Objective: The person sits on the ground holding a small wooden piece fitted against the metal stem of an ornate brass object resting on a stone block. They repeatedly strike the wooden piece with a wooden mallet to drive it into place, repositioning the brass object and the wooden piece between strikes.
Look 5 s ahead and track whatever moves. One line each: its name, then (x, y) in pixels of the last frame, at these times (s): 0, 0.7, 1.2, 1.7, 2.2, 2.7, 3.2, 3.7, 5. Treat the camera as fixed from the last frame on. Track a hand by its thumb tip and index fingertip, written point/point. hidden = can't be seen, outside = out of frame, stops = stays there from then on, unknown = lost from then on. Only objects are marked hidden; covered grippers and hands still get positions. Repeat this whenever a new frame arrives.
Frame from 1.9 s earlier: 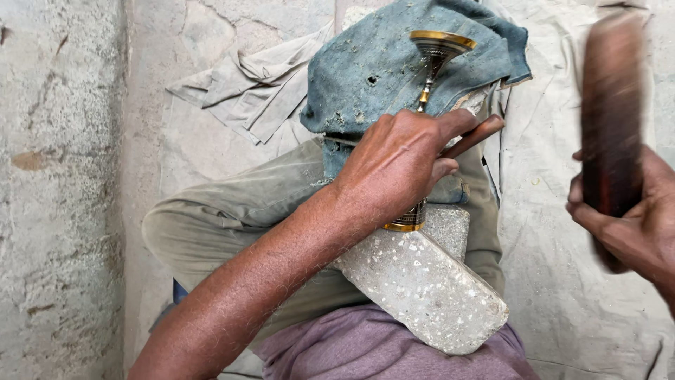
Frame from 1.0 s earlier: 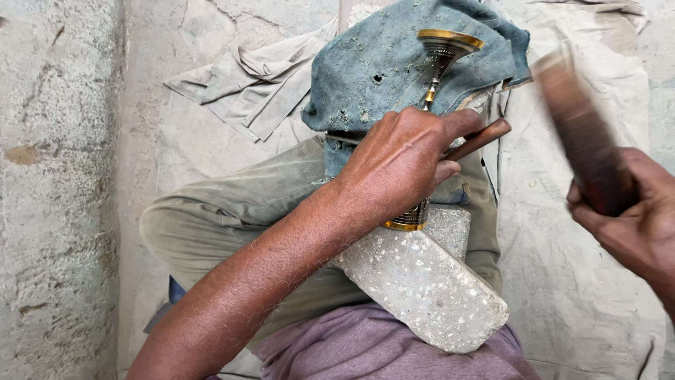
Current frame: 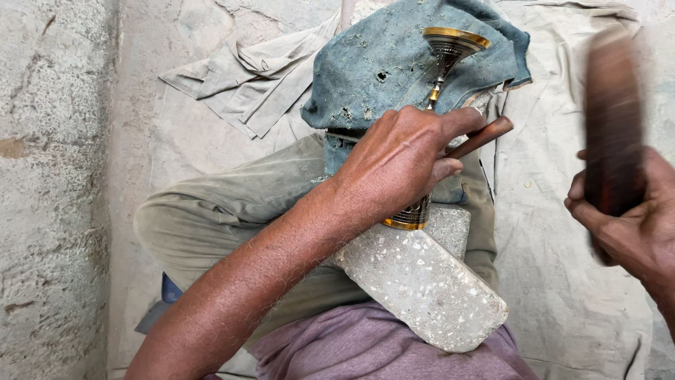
dark wooden mallet stick: (614, 142) (578, 151) (629, 131) (576, 146) (598, 129) (575, 143) (655, 168) (667, 137) (565, 120)
small wooden-handled chisel: (481, 138) (479, 137) (479, 135) (477, 134) (475, 134) (473, 135) (472, 131) (472, 134) (431, 155)
left hand: (460, 174)/(482, 121) (458, 173)/(480, 120) (460, 171)/(480, 122) (458, 168)/(477, 117) (455, 170)/(478, 114) (455, 168)/(475, 113) (450, 169)/(470, 113) (454, 174)/(475, 114) (433, 181)/(430, 138)
right hand: (575, 202)/(586, 165) (574, 199)/(593, 173) (576, 196)/(598, 171) (581, 195)/(596, 158) (585, 192)/(600, 149) (583, 190)/(595, 159) (604, 179)/(632, 125) (603, 184)/(632, 159) (640, 141)/(655, 147)

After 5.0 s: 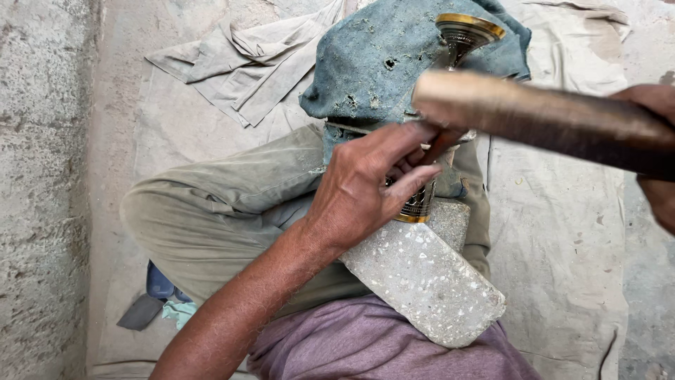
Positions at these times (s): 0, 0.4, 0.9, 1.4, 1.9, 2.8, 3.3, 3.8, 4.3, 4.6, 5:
dark wooden mallet stick: (559, 118) (628, 240) (631, 226) (629, 133) (582, 178) (580, 159) (656, 97) (627, 130) (645, 144) (592, 203) (580, 286)
small wooden-handled chisel: (440, 146) (441, 165) (446, 168) (448, 171) (453, 174) (428, 164) (436, 165) (441, 167) (444, 172) (449, 179) (338, 182)
left hand: (440, 172)/(440, 127) (439, 197)/(447, 146) (442, 198)/(451, 151) (441, 196)/(447, 154) (442, 202)/(457, 154) (431, 193)/(423, 143) (432, 194)/(430, 143) (432, 198)/(439, 148) (432, 200)/(446, 154) (434, 204)/(449, 164) (362, 179)/(358, 160)
right hand: (629, 141)/(642, 147) (605, 169)/(620, 163) (566, 234)/(586, 233) (568, 234)/(582, 206) (568, 233)/(579, 185) (590, 218)/(593, 173) (592, 208)/(593, 160) (582, 210)/(586, 161) (589, 227)/(592, 189) (579, 240)/(598, 208) (535, 261)/(561, 255)

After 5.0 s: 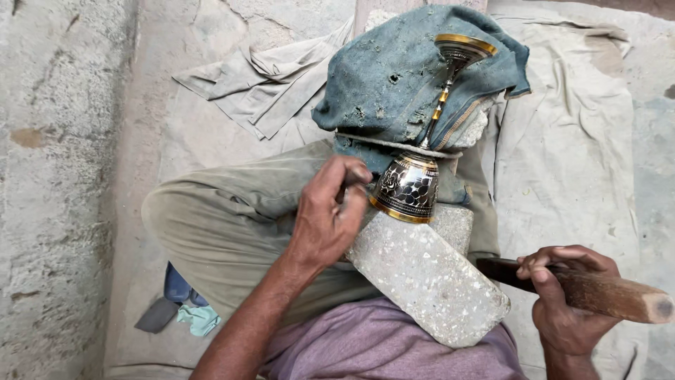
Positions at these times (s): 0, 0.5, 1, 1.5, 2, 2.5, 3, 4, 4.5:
dark wooden mallet stick: (585, 289) (576, 285) (567, 290) (586, 284) (603, 212) (565, 109) (562, 71) (645, 139) (618, 178)
small wooden-handled chisel: (348, 186) (368, 180) (372, 164) (377, 145) (393, 151) (388, 150) (405, 154) (429, 160) (447, 167)
left hand: (370, 183)/(367, 166) (412, 216)/(385, 157) (311, 161)/(325, 138) (394, 175)/(389, 146) (407, 182)/(397, 134) (409, 180)/(392, 139) (414, 184)/(399, 138) (421, 191)/(427, 140) (431, 201)/(453, 143)
right hand: (540, 266)/(565, 259) (593, 269)/(596, 275) (578, 267)/(580, 273) (528, 265)/(535, 266) (560, 212)/(585, 193) (621, 163)/(638, 150) (521, 92)/(530, 80) (608, 221)/(614, 203) (616, 238)/(613, 224)

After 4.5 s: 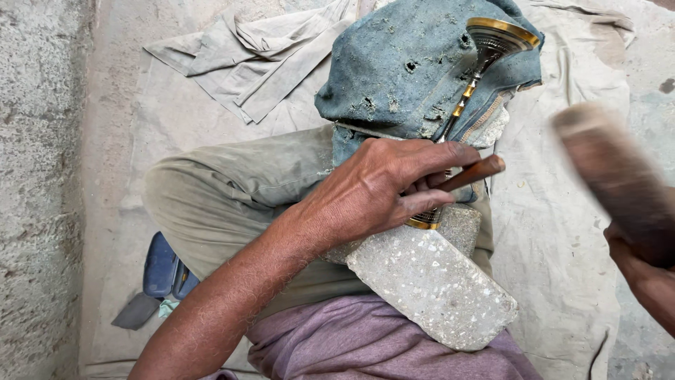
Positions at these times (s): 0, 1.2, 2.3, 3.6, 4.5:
dark wooden mallet stick: (622, 179) (657, 158) (628, 174) (609, 165) outside
right hand: (615, 239)/(612, 225) (634, 225)/(622, 211) (621, 225)/(619, 205) (617, 212)/(626, 203) (649, 196)/(650, 186)

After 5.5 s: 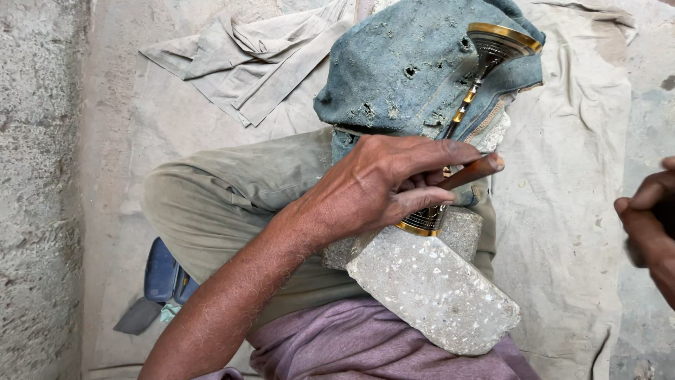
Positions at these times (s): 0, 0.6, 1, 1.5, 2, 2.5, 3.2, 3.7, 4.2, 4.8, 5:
dark wooden mallet stick: (662, 220) (587, 188) (623, 149) (581, 179) (603, 157) (659, 206) (651, 229) (645, 209) (632, 236) (632, 279) (653, 158)
small wooden-handled chisel: (471, 172) (475, 177) (456, 157) (463, 170) (464, 168) (468, 170) (463, 161) (455, 166) (475, 177) (442, 169) (445, 170)
left hand: (451, 210)/(480, 150) (452, 207)/(481, 153) (446, 198)/(468, 144) (446, 203)/(469, 148) (446, 203)/(469, 147) (449, 204)/(476, 148) (448, 199)/(472, 145) (445, 201)/(466, 148) (454, 207)/(484, 154) (445, 205)/(447, 150) (446, 200)/(444, 149)
right hand: (616, 213)/(627, 200) (605, 219)/(614, 212) (612, 211)/(620, 204) (611, 205)/(620, 198) (612, 203)/(623, 197) (618, 201)/(632, 196) (617, 205)/(640, 190) (596, 210)/(628, 190) (614, 211)/(630, 205) (624, 208)/(641, 197) (594, 209)/(611, 207)

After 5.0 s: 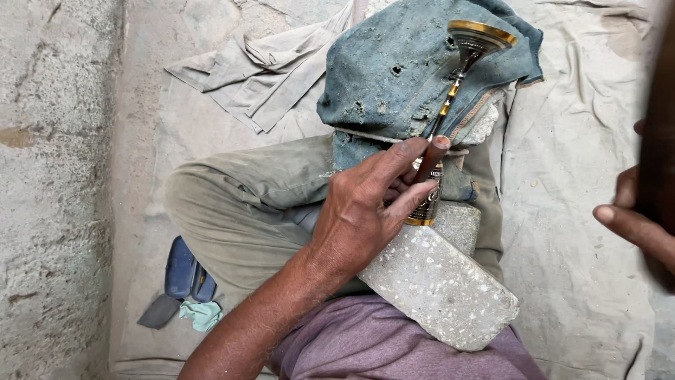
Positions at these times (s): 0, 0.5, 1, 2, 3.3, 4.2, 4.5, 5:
dark wooden mallet stick: (660, 148) (609, 93) (564, 152) (590, 130) (581, 146) (635, 248) (593, 188) (628, 169)
small wooden-handled chisel: (430, 159) (431, 160) (432, 164) (434, 160) (438, 162) (461, 178) (466, 180) (468, 181)
left hand: (433, 189)/(428, 139) (433, 191)/(427, 142) (435, 192)/(430, 141) (433, 194)/(429, 141) (433, 194)/(436, 141) (449, 208)/(465, 160) (451, 210)/(473, 163) (451, 209)/(463, 163)
right hand: (601, 203)/(619, 200) (568, 171)/(577, 158) (574, 172)/(576, 153) (588, 184)/(591, 152) (596, 192)/(600, 170) (603, 229)/(613, 238) (577, 254)/(593, 263) (578, 249)/(594, 244)

